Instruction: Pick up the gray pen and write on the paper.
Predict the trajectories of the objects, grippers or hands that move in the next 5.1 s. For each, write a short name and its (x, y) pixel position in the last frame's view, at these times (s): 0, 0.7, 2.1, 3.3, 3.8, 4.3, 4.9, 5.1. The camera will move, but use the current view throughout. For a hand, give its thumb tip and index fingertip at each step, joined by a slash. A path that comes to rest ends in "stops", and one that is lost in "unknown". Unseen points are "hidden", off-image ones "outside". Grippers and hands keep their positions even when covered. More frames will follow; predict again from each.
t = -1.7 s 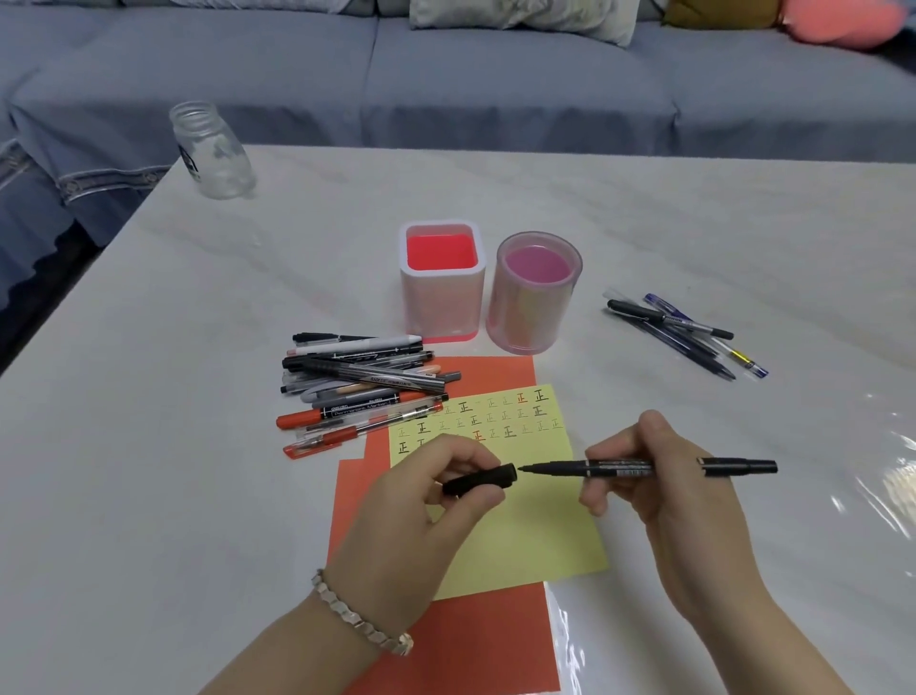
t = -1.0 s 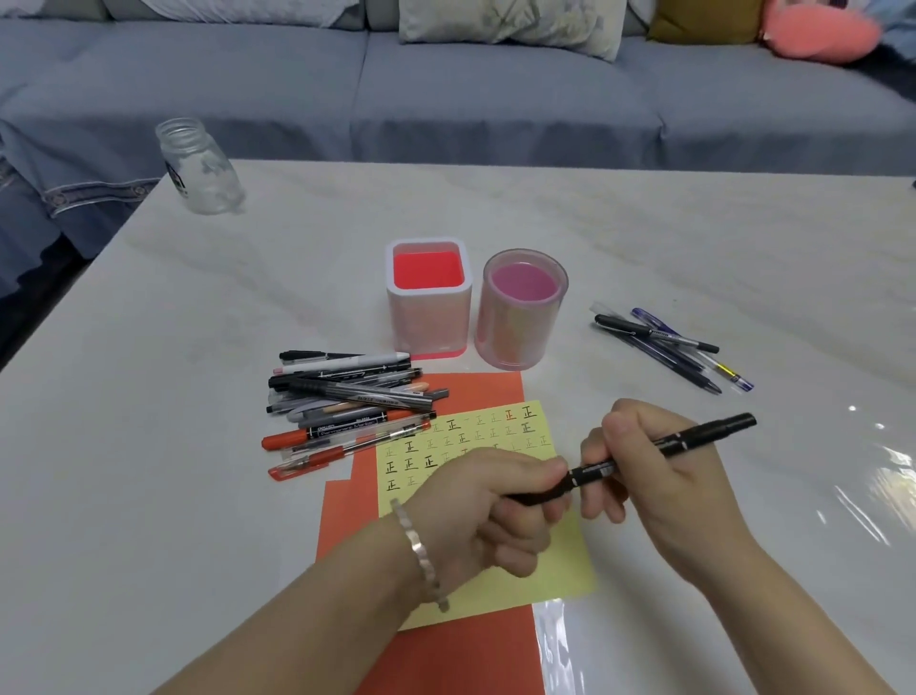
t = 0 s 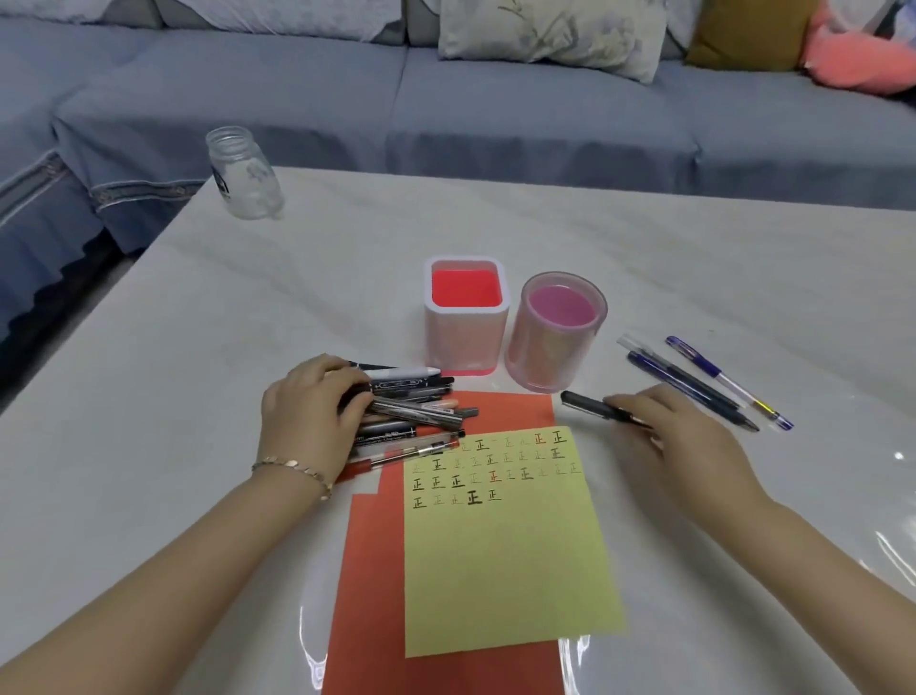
black twin-tip marker: (366, 368) (400, 375) stops
black marker cap: (399, 420) (354, 372) stops
gray pen with black ends: (630, 417) (535, 458) (645, 482) (579, 472) (580, 472) (582, 473) (576, 473) (585, 472)
dark gray pen cap: (585, 403) (468, 488) (357, 493) stops
left hand: (361, 393)/(366, 385) (478, 496)/(501, 477) (503, 551)/(486, 488) (512, 552)/(487, 473) stops
right hand: (627, 428)/(604, 405) (531, 453)/(541, 457) (568, 437)/(574, 479) (529, 456)/(542, 491) (530, 460)/(543, 492) (534, 463)/(547, 492) (529, 465)/(542, 494) (539, 468)/(553, 493)

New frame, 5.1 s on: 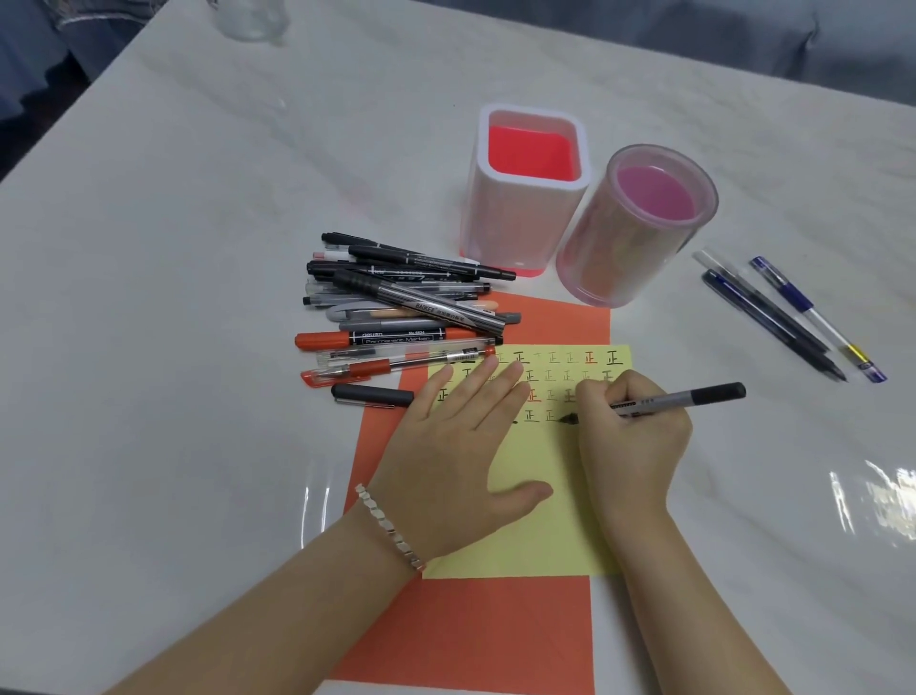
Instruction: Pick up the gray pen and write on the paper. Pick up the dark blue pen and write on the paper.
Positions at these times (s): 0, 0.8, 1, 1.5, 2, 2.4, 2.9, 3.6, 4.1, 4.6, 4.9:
gray pen with black ends: (653, 404) (705, 463) (690, 460) (759, 493) (706, 465) (699, 453) (473, 356) (416, 280) stops
dark gray pen cap: (372, 396) (383, 408) (442, 426) (511, 447) (607, 458) (502, 400) (427, 358) (363, 259) stops
dark blue retractable pen: (774, 327) (774, 327) (774, 327) (774, 327) (774, 327) (774, 327) (744, 327) (730, 400) (738, 419) (725, 416) (764, 405)
left hand: (551, 481)/(525, 390) (376, 436)/(374, 415) (458, 425)/(466, 420) (535, 445)/(573, 436) (639, 458)/(658, 468) (669, 453)/(656, 471) (432, 359)/(444, 346) (483, 422)/(473, 393) (493, 465)/(472, 404) (485, 476)/(469, 403) (504, 472)/(495, 406)
right hand: (593, 392)/(609, 423) (633, 405)/(637, 445) (780, 405)/(609, 422) outside/(663, 438) (761, 409)/(730, 479) (680, 400)/(699, 464) (746, 325)/(755, 318) (743, 295)/(636, 318) (703, 286)/(676, 376) (688, 349)/(663, 354) (780, 337)/(658, 382)

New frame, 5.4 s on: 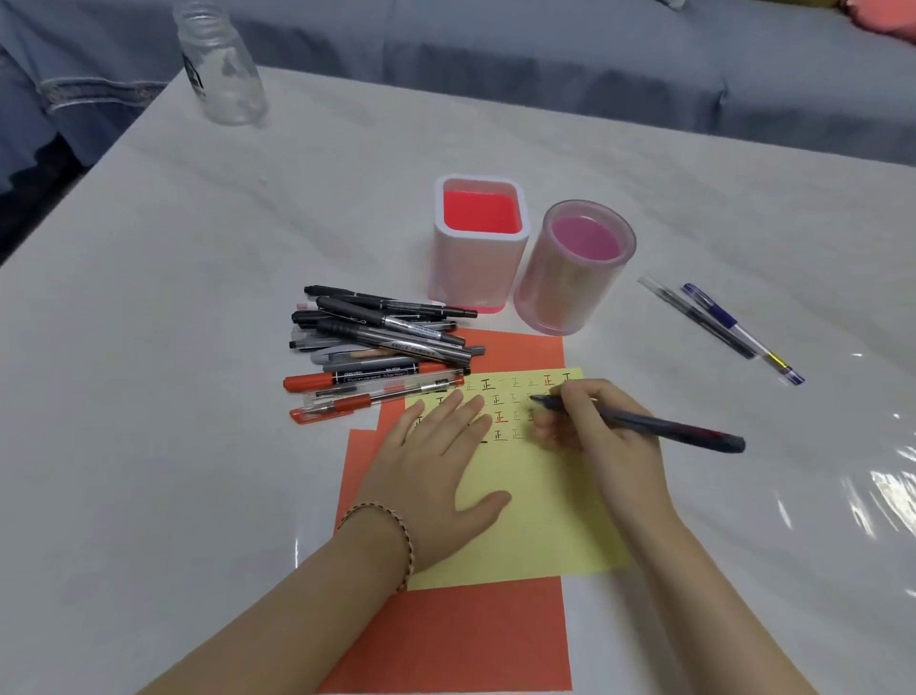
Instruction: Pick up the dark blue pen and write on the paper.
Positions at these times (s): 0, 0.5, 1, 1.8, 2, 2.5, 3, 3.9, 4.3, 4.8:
dark blue retractable pen: (638, 423) (636, 416) (631, 415) (633, 413) (630, 412) (629, 412) (634, 413) (704, 413) (636, 450) (622, 456)
yellow paper with writing: (508, 474) (508, 474) (508, 474) (508, 474) (508, 474) (508, 474) (508, 474) (479, 480) stops
left hand: (510, 487)/(494, 404) (510, 487)/(495, 411) (508, 489)/(489, 425) (508, 488)/(491, 421) (508, 489)/(491, 422) (508, 490)/(489, 423) (509, 489)/(490, 423) (472, 493)/(457, 437) (472, 489)/(460, 430) (475, 490)/(465, 422)
right hand: (561, 382)/(548, 401) (561, 398)/(575, 436) (556, 399)/(567, 436) (559, 403)/(574, 437) (556, 402)/(571, 437) (554, 404)/(569, 439) (561, 408)/(576, 440) (675, 351)/(658, 332) (629, 353)/(567, 364) (595, 381)/(555, 407)

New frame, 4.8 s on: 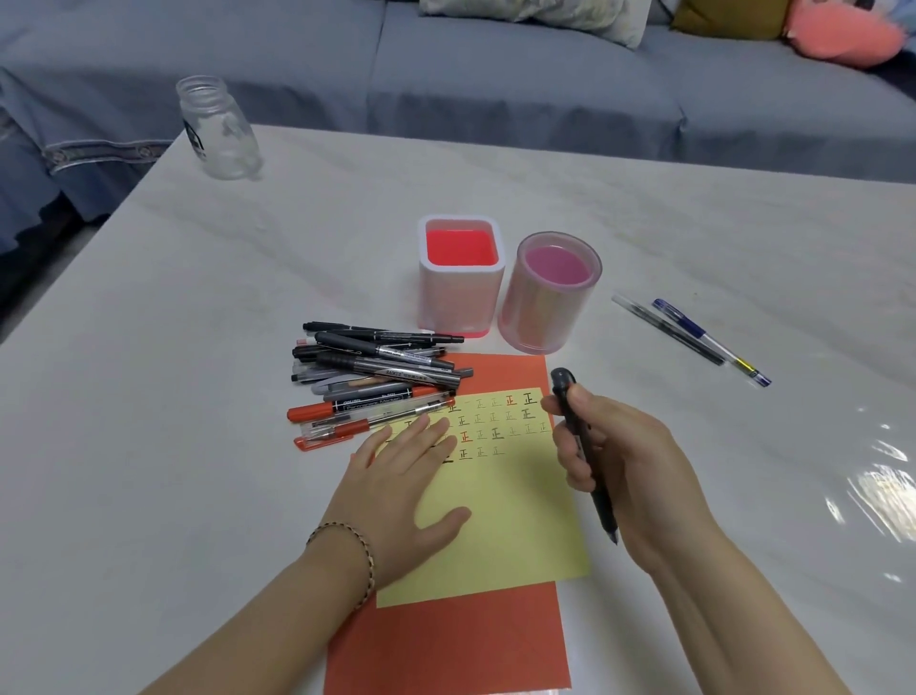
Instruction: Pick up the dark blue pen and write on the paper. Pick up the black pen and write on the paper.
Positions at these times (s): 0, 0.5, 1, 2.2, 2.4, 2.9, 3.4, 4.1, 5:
dark blue retractable pen: (585, 454) (597, 453) (562, 411) (536, 405) (446, 342) (392, 352) stops
slim black gel pen: (670, 330) (670, 330) (670, 330) (670, 330) (670, 330) (657, 345) (589, 399) (595, 437) (634, 459)
clear pen cap: (627, 304) (627, 304) (627, 304) (627, 304) (627, 304) (618, 322) hidden hidden (353, 448)
left hand: (470, 503)/(459, 441) (468, 503)/(456, 446) (507, 393)/(521, 358) (518, 399)/(505, 405) (423, 339)/(425, 332) (360, 369)/(366, 349) (549, 398)/(559, 355) (555, 463)/(564, 439) (489, 510)/(498, 470)
right hand: (565, 393)/(533, 418) (562, 411)/(548, 434) (540, 427)/(517, 417) (541, 411)/(523, 406) (631, 367)/(625, 335) (690, 352)/(688, 353) (593, 398)/(590, 413) (513, 401)/(560, 441) (608, 418)/(578, 413)

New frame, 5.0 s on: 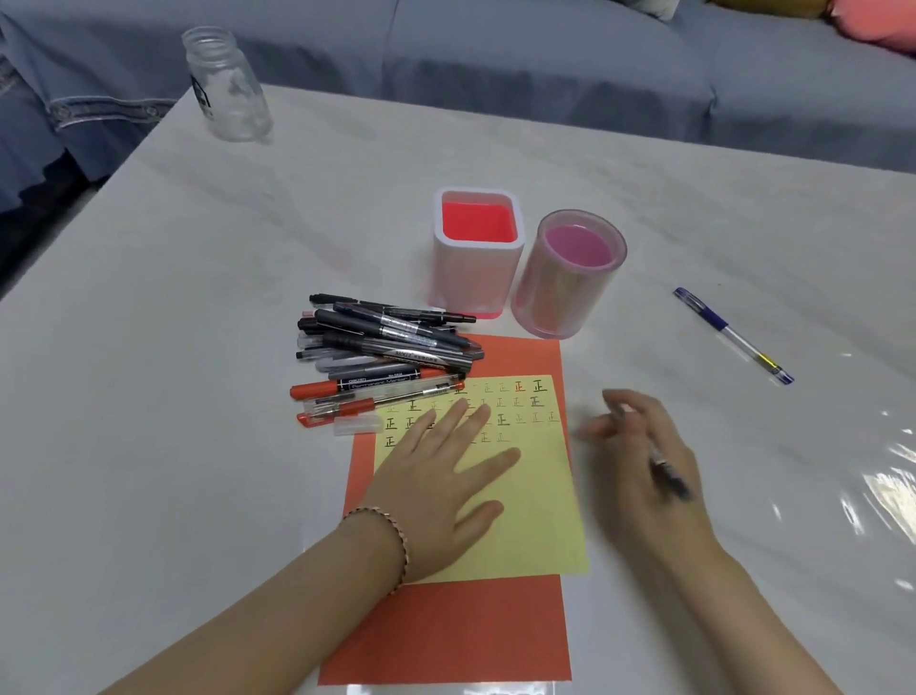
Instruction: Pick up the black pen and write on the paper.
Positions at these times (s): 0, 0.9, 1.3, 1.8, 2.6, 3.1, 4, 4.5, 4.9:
slim black gel pen: (651, 453) (586, 413) (577, 412) (580, 413) (579, 413) (576, 414) (634, 447) (632, 460) (704, 465)
clear pen cap: (358, 426) (358, 426) (358, 426) (358, 426) (358, 426) (358, 426) hidden hidden (514, 456)
left hand: (494, 496)/(505, 456) (495, 497)/(517, 461) (494, 496)/(516, 461) (494, 496)/(516, 461) (494, 496)/(517, 460) (494, 497)/(519, 458) (350, 471)/(366, 447) (431, 407)/(451, 381) (541, 465)/(529, 432)
right hand: (627, 409)/(594, 402) (545, 397)/(557, 435) (540, 395)/(546, 432) (542, 396)/(549, 431) (541, 402)/(548, 433) (536, 406)/(546, 434) (564, 411)/(586, 447) (602, 405)/(569, 433) (687, 391)/(625, 444)

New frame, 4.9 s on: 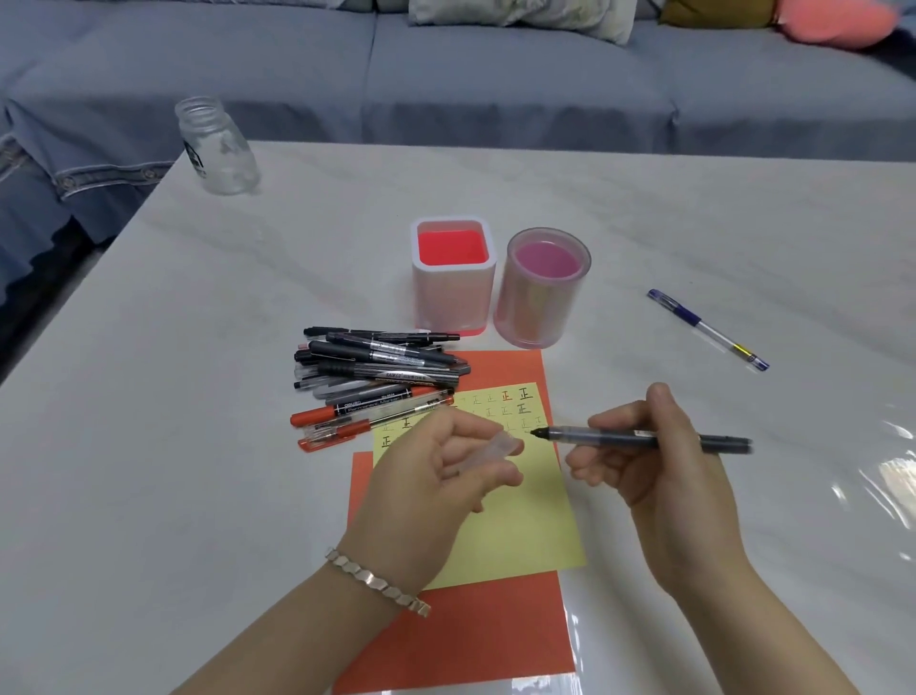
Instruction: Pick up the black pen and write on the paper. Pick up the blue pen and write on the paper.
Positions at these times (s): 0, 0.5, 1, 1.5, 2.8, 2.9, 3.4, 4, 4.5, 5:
slim black gel pen: (643, 440) (610, 450) (597, 444) (399, 362) (384, 363) stops
clear pen cap: (487, 453) (520, 460) hidden hidden (327, 369) stops
blue pen with clear barrel: (708, 330) (708, 330) (708, 330) (703, 325) (589, 408) (592, 413) (564, 488) (644, 418) (614, 422) (603, 419)
blue and clear pen cap: (664, 299) (664, 299) (664, 299) (665, 302) (502, 449) (501, 455) (422, 457) (355, 458) stops
left hand: (521, 463)/(507, 433) (531, 463)/(546, 460) (551, 440)/(556, 451) (349, 394)/(368, 373) (537, 446)/(560, 465) (542, 450)/(558, 468) (366, 495)/(399, 436) (505, 508)/(518, 469) stops
right hand: (648, 381)/(591, 434) (605, 400)/(567, 450) (564, 409)/(548, 447) (714, 342)/(708, 317) (513, 389)/(560, 424) (515, 389)/(567, 427) (512, 526)/(513, 451) (606, 362)/(568, 378) (551, 403)/(567, 431) (544, 410)/(562, 431)

